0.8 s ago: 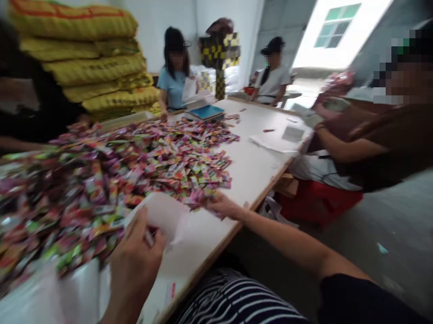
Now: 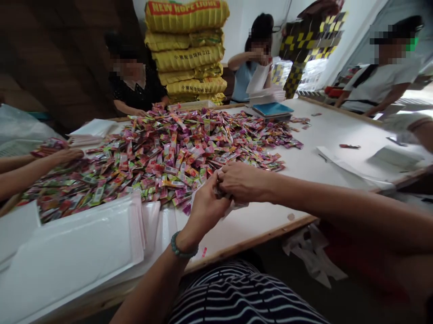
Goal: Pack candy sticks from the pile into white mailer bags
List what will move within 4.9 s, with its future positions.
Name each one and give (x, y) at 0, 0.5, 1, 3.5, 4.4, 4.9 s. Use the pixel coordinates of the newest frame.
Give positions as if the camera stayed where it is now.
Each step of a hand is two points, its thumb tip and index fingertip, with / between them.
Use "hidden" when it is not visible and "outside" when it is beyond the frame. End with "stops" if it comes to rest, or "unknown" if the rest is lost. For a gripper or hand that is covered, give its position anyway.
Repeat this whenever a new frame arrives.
white bubble mailer bag: (220, 200) (210, 200) (203, 208) (228, 239) (226, 235) (225, 235)
left hand: (228, 198)/(227, 170) (201, 205)/(197, 177) (194, 200)/(185, 179) (207, 202)/(208, 195) (204, 202)/(206, 195) (213, 211)/(210, 206)

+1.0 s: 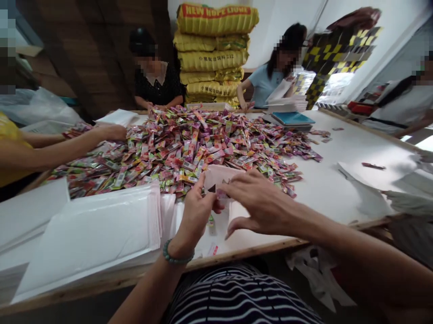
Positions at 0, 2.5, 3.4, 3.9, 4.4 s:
white bubble mailer bag: (227, 202) (243, 238) (242, 233) (238, 234) (236, 238)
left hand: (220, 194)/(207, 173) (226, 198)/(225, 192) (223, 198)/(223, 192) (228, 209)/(223, 204) (210, 218)/(218, 211)
right hand: (224, 203)/(221, 196) (227, 192)/(225, 194) (315, 202)/(316, 206) (239, 209)/(238, 209) (253, 214)/(246, 214)

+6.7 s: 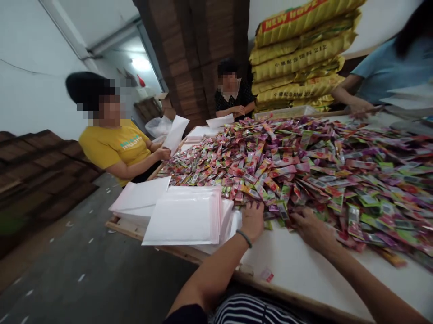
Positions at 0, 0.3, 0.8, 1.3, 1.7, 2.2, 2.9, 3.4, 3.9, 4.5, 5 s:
bunch of wrapped candy sticks: hidden (271, 247) (271, 247) (271, 247) (274, 250) (274, 260) (270, 259) (280, 256) (286, 259) (264, 252) (265, 254)
left hand: (262, 217)/(263, 203) (261, 228)/(265, 222) (266, 217)/(265, 216) (277, 229)/(273, 228) (264, 260)/(275, 259) (252, 240)/(261, 242) (266, 223)/(269, 222) (264, 241)/(273, 244) (283, 271)/(286, 248) (255, 245)/(257, 236) (208, 213)/(207, 212)

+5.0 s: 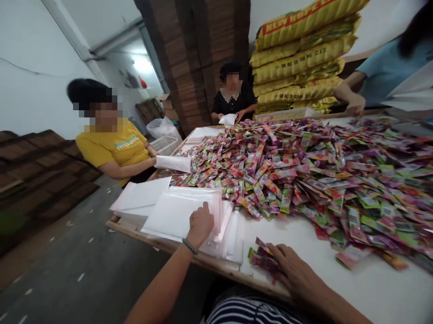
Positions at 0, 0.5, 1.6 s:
white bubble mailer bag: (186, 214) (190, 210) (246, 208)
bunch of wrapped candy sticks: (265, 258) (276, 258) (298, 250)
left hand: (207, 215)/(207, 214) (206, 213)/(210, 202) (271, 248)/(290, 230)
right hand: (278, 270)/(264, 248) (287, 269)/(276, 249) (284, 248)/(284, 242)

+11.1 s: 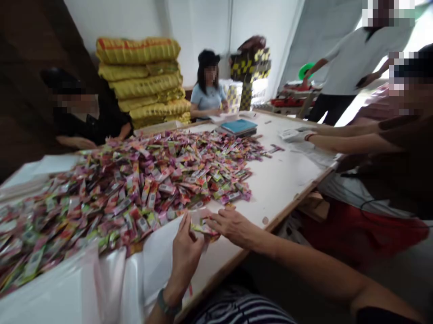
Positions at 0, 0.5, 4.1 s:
white bubble mailer bag: (166, 252) (160, 243) (146, 208)
left hand: (200, 232)/(195, 209) (188, 241)/(189, 214) unknown
right hand: (217, 225)/(205, 222) (215, 228)/(197, 227) (145, 237)/(149, 235)

